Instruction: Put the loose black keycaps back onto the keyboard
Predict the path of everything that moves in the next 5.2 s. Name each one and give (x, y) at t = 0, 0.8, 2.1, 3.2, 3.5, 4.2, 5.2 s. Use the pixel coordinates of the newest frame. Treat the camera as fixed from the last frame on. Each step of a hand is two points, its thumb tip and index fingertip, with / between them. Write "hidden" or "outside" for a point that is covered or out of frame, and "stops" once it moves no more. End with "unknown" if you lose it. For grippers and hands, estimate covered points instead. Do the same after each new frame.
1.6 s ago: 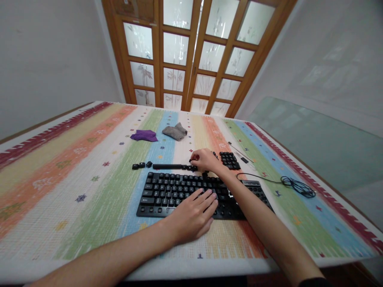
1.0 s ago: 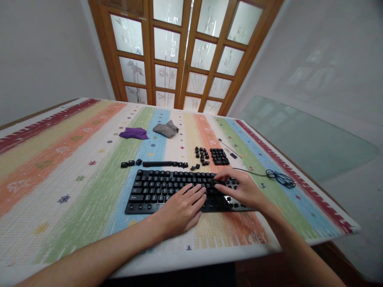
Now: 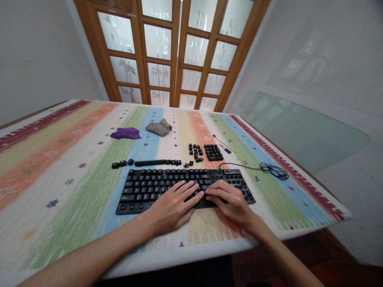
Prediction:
black Ctrl keycap: (116, 165) (116, 165) (116, 165) (116, 165) (116, 165) (114, 165) (119, 208)
left hand: (195, 210)/(204, 196) (195, 210)/(204, 196) (195, 209)/(204, 195) (195, 211)/(203, 195) (189, 208)/(196, 190) (116, 169)/(115, 163) (115, 211)/(121, 207)
right hand: (209, 196)/(204, 195) (210, 195)/(204, 195) (230, 186)/(224, 183) (214, 191)/(212, 190) (213, 191)/(212, 187) stops

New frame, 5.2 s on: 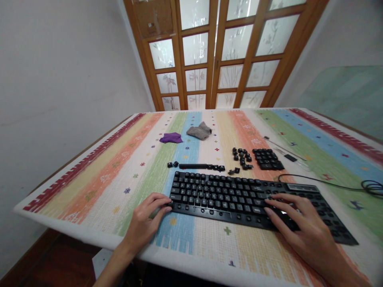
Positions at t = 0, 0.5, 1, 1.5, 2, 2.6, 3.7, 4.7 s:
small black keycap: (170, 165) (170, 165) (170, 165) (170, 165) (174, 181) (180, 204) (177, 205) hidden
small black keycap: (176, 164) (176, 164) (176, 164) (176, 164) (176, 164) (176, 164) (176, 163) (188, 206)
left hand: (167, 206)/(171, 204) (167, 206)/(175, 205) (171, 213)/(175, 206) (168, 167)/(167, 160) (171, 184)/(172, 180) (176, 209)/(184, 208) (178, 164)/(174, 166) (185, 208)/(186, 211)

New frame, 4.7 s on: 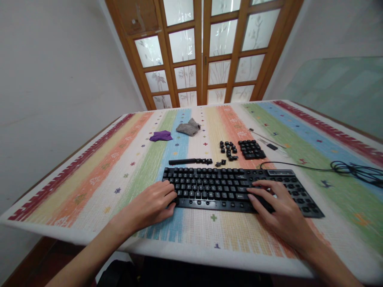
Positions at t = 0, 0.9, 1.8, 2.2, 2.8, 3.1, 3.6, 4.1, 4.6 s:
left hand: (173, 201)/(174, 204) (172, 203)/(176, 204) (162, 204)/(179, 199) (166, 203)/(179, 199) (173, 202)/(177, 204) (172, 202)/(178, 204) (170, 206)/(179, 203) (180, 213)/(180, 206) (179, 162)/(181, 158)

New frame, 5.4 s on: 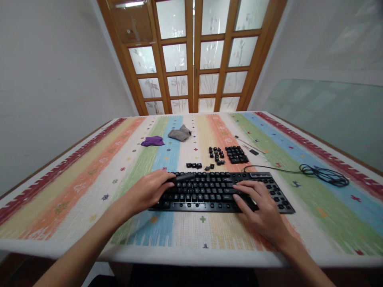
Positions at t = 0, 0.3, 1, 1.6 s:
long black spacebar keycap: (181, 178) (191, 206) stops
left hand: (170, 183)/(175, 179) (181, 208)/(187, 205) (181, 206)/(186, 204) (179, 205)/(186, 208)
right hand: (238, 196)/(234, 189) (213, 210)/(209, 197) (210, 207)/(201, 203) (211, 209)/(203, 210)

